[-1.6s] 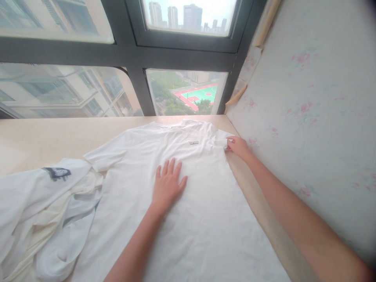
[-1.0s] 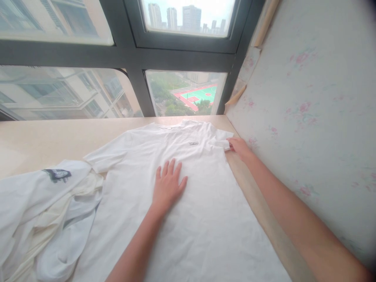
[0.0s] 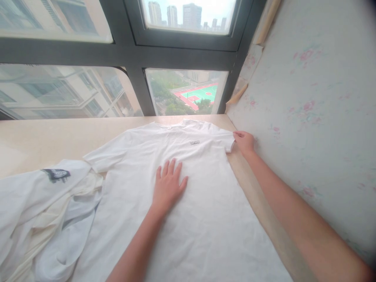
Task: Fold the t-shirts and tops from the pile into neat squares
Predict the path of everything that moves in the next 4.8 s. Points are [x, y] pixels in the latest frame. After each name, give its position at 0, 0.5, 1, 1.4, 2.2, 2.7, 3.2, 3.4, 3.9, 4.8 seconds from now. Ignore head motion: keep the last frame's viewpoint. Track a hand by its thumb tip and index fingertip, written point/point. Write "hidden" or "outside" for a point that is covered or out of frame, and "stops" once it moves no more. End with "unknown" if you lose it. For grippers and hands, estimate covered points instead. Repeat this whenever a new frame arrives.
white t-shirt with small chest logo: [177, 188] [176, 188] [176, 188] [177, 188] [177, 188] [177, 187] [176, 187] [176, 186] [174, 181] [172, 182]
right hand: [232, 136]/[232, 134] [232, 135]/[232, 134] [236, 133]/[235, 126] [233, 137]/[232, 136] [233, 135]/[234, 136] [221, 132]/[219, 128] [225, 155]/[222, 143] [221, 151]/[220, 141] [229, 149]/[224, 145] [227, 154]/[221, 153]

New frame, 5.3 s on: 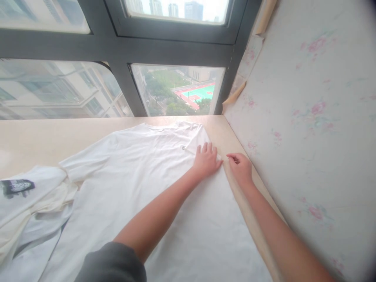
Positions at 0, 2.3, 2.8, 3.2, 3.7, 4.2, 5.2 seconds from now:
white t-shirt with small chest logo: [162, 194] [173, 202] stops
left hand: [222, 158]/[216, 146] [69, 157]/[66, 160] unknown

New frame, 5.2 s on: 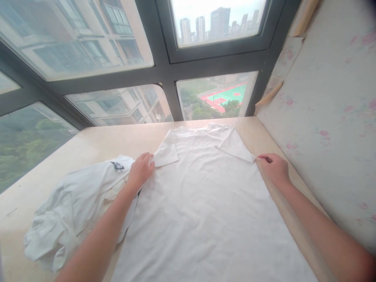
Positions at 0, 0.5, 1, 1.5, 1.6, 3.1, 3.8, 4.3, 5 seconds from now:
white t-shirt with small chest logo: [206, 190] [204, 191] [203, 191] [204, 191] [205, 190] [208, 188] [206, 187] [205, 198] [216, 217]
left hand: [153, 162]/[154, 156] [150, 169]/[154, 159] unknown
right hand: [263, 160]/[258, 159] [265, 159]/[261, 157] [224, 177]/[220, 168] [213, 155]/[210, 150] [201, 148]/[200, 143] [175, 138]/[173, 135] [163, 148]/[167, 139] [253, 201]/[251, 181] outside

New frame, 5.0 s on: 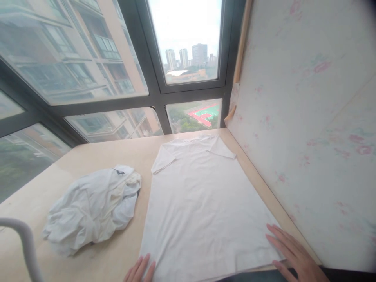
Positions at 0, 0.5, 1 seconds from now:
right hand: [275, 262]/[265, 237] [284, 267]/[273, 250] [273, 217]/[266, 212]

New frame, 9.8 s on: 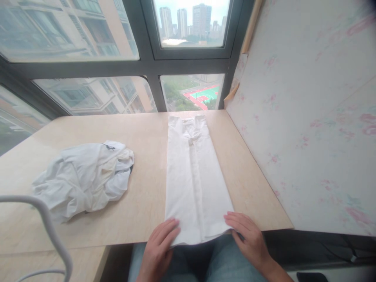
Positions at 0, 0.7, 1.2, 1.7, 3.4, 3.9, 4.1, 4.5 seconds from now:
white t-shirt with small chest logo: [195, 172] [196, 176] [194, 166] [193, 161] [195, 190] [191, 164] [191, 160] [191, 161]
left hand: [168, 240]/[181, 231] [170, 186]/[172, 183] [169, 160]/[170, 160] [191, 161]/[191, 151] [160, 234]/[169, 224] [156, 158]/[158, 157] [168, 147]/[163, 143] [166, 152]/[163, 146]
right hand: [237, 227]/[224, 224] [226, 176]/[222, 173] [217, 154]/[215, 149] [199, 158]/[194, 151] [246, 220]/[230, 214] [226, 144]/[223, 141] [209, 137]/[211, 133] [210, 141]/[211, 136]

